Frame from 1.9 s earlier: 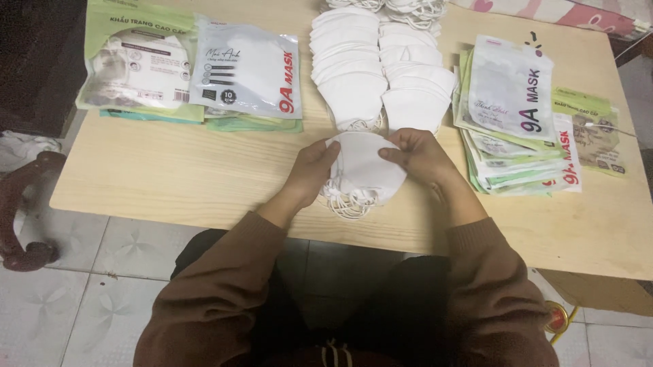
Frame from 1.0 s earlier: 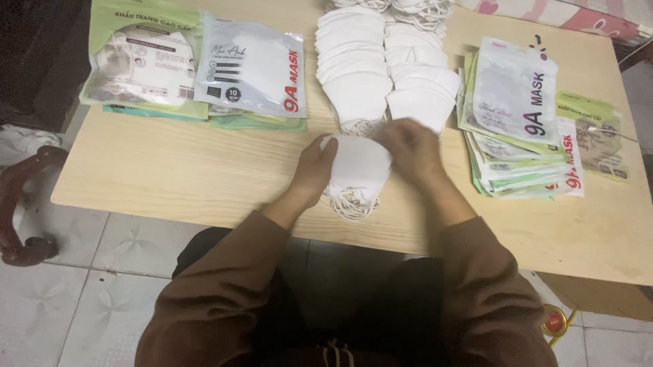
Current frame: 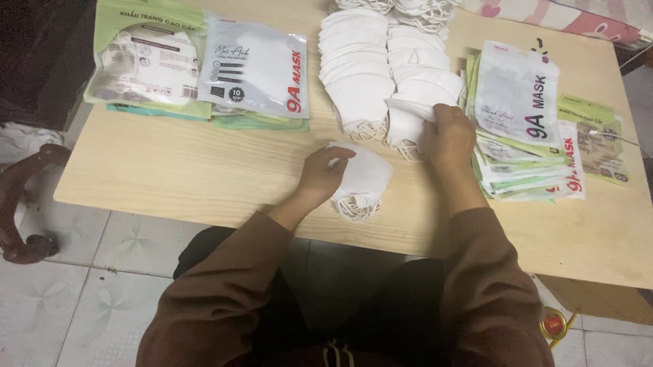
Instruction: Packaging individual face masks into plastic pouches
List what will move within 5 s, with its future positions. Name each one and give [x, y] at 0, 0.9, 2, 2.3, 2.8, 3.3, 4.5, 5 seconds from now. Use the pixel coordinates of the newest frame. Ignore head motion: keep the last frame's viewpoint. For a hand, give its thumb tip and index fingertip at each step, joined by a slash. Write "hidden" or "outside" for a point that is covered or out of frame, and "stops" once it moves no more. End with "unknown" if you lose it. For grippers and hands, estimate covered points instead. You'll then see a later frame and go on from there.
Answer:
white face mask: [411, 115] [378, 161] [364, 170] [364, 170] hidden hidden hidden hidden
white face mask: hidden [420, 111] [409, 122] [413, 123] [367, 167] [364, 168] hidden hidden
white face mask: hidden hidden hidden hidden [416, 112] [411, 117] [374, 162] [371, 163]
left hand: [346, 160]/[355, 153] [342, 135]/[349, 146] [344, 146]/[344, 151] [338, 143]/[342, 150] [348, 141]/[347, 145] [346, 150]/[345, 144] [338, 145]/[345, 147] [345, 144]/[344, 145]
right hand: [431, 123]/[436, 110] [394, 150]/[396, 148] [428, 123]/[432, 116] [441, 110]/[445, 105] [378, 152]/[382, 148] [413, 130]/[433, 96] [390, 146]/[392, 135] [383, 144]/[383, 138]

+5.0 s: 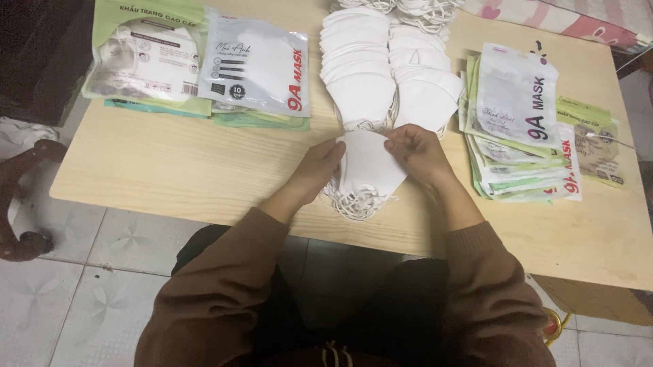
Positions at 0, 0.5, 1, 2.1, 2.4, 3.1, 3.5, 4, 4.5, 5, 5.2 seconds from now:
white face mask: [424, 103] [424, 103] [424, 103] [387, 106] [376, 158] [372, 168] [371, 168] [393, 161] [373, 170] stops
left hand: [345, 144]/[345, 145] [344, 142]/[349, 142] [348, 145]/[352, 150] [343, 150]/[344, 149] [346, 149]/[349, 154] [346, 140]/[354, 146] [343, 145]/[350, 152] [342, 147]/[347, 148] [350, 150]/[351, 145] [345, 161]/[345, 138] [348, 160]/[356, 151]
right hand: [384, 145]/[384, 138] [392, 143]/[390, 138] [385, 138]/[380, 138] [416, 100]/[421, 89] [394, 141]/[396, 124] [387, 154]/[386, 145] [386, 157]/[386, 147] [396, 144]/[397, 137] [421, 114]/[422, 105] [439, 102]/[444, 96] [441, 99]/[442, 98]

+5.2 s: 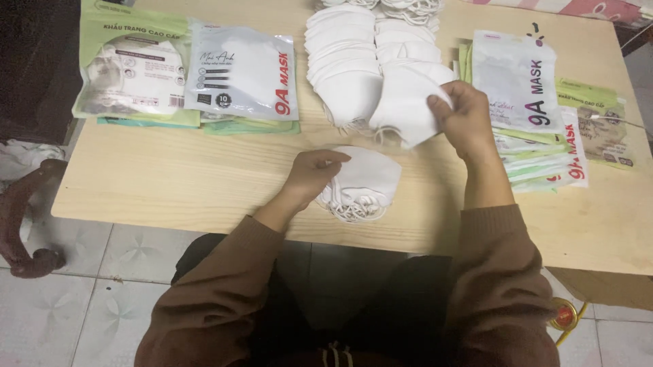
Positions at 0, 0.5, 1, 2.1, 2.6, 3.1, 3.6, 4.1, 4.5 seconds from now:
white face mask: [410, 104] [369, 170] [342, 136] hidden hidden hidden hidden hidden hidden
stack of white face masks: [362, 182] [366, 182] [343, 146] [368, 184] stops
white face mask: hidden hidden hidden [395, 114] [394, 116] [390, 140] [364, 166] stops
left hand: [340, 164]/[348, 154] [346, 159]/[346, 161] [302, 128]/[302, 129] [330, 155]/[333, 157] [331, 156]/[332, 157] [331, 150]/[334, 150] [332, 155]/[334, 155] [334, 155]/[336, 156] [331, 147]/[334, 143]
right hand: [431, 96]/[432, 95] [379, 156]/[377, 153] [359, 185]/[366, 147] [419, 121]/[421, 106] [406, 130]/[415, 111] [396, 147]/[402, 134] [370, 173]/[371, 157] [411, 136]/[426, 111] [426, 116]/[428, 113]

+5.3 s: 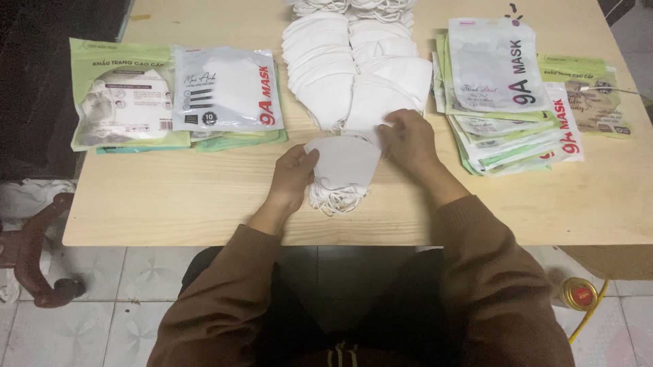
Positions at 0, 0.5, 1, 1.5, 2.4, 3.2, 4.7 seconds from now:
white face mask: [375, 104] [380, 105] [383, 113] [383, 140] [353, 157] [346, 165] [342, 162]
white face mask: hidden hidden hidden hidden hidden [376, 127] [416, 83]
right hand: [382, 127]/[386, 118] [397, 103]/[401, 98] [399, 106]/[402, 101] [406, 125]/[408, 117] [365, 133]/[365, 143] [360, 155]/[352, 150] [439, 86]/[440, 85]

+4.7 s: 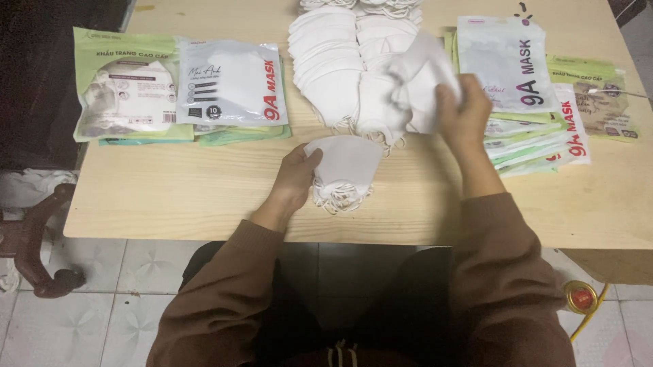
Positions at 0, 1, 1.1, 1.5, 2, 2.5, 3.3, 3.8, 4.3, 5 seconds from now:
white face mask: [424, 82] [371, 166] [377, 162] [366, 157] [350, 164] [350, 161] hidden hidden hidden hidden
white face mask: hidden hidden hidden hidden [388, 101] [384, 103] [365, 148] [351, 161] [377, 126] [352, 163]
left hand: [320, 150]/[321, 143] [326, 148]/[330, 141] [324, 148]/[327, 140] [324, 147]/[327, 140] [335, 151]/[336, 145] [327, 154]/[328, 146] [326, 151]/[325, 144] [319, 142]/[320, 143] [323, 149]/[327, 144] [328, 153]/[326, 144]
right hand: [447, 86]/[448, 84] [366, 152]/[360, 142] [376, 147]/[373, 137] [366, 141]/[369, 136] [347, 149]/[352, 148] [388, 126]/[406, 86] [377, 129]/[381, 110] [368, 146]/[366, 133] [400, 106]/[400, 102] [379, 125]/[385, 111]

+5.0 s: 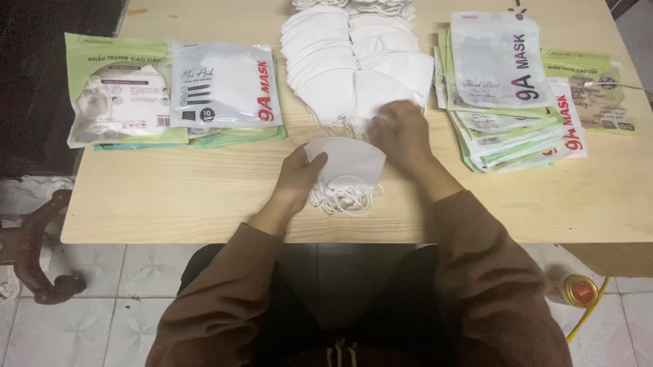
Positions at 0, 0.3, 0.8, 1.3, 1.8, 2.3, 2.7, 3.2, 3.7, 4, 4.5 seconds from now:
white face mask: [382, 94] [380, 99] [387, 95] [350, 162] [352, 163] [352, 163] hidden hidden hidden hidden hidden
white face mask: hidden hidden hidden [381, 99] [380, 101] [389, 95] [362, 153] [352, 159] [356, 158] [352, 162] [357, 158]
left hand: [324, 153]/[323, 144] [324, 156]/[320, 141] [329, 163]/[334, 154] [324, 150]/[324, 148] [325, 153]/[326, 152] [323, 153]/[331, 155] [317, 148]/[325, 148] [323, 148]/[329, 148] [314, 141]/[322, 149] [327, 155]/[328, 152] [326, 151]/[326, 142]
right hand: [376, 124]/[381, 110] [387, 119]/[407, 82] [408, 84]/[411, 82] [353, 146]/[355, 143] [390, 116]/[410, 83] [408, 88]/[419, 75] [379, 139]/[371, 124] [365, 145]/[360, 136] [368, 139]/[364, 130] [362, 141]/[362, 134] [384, 115]/[394, 95]

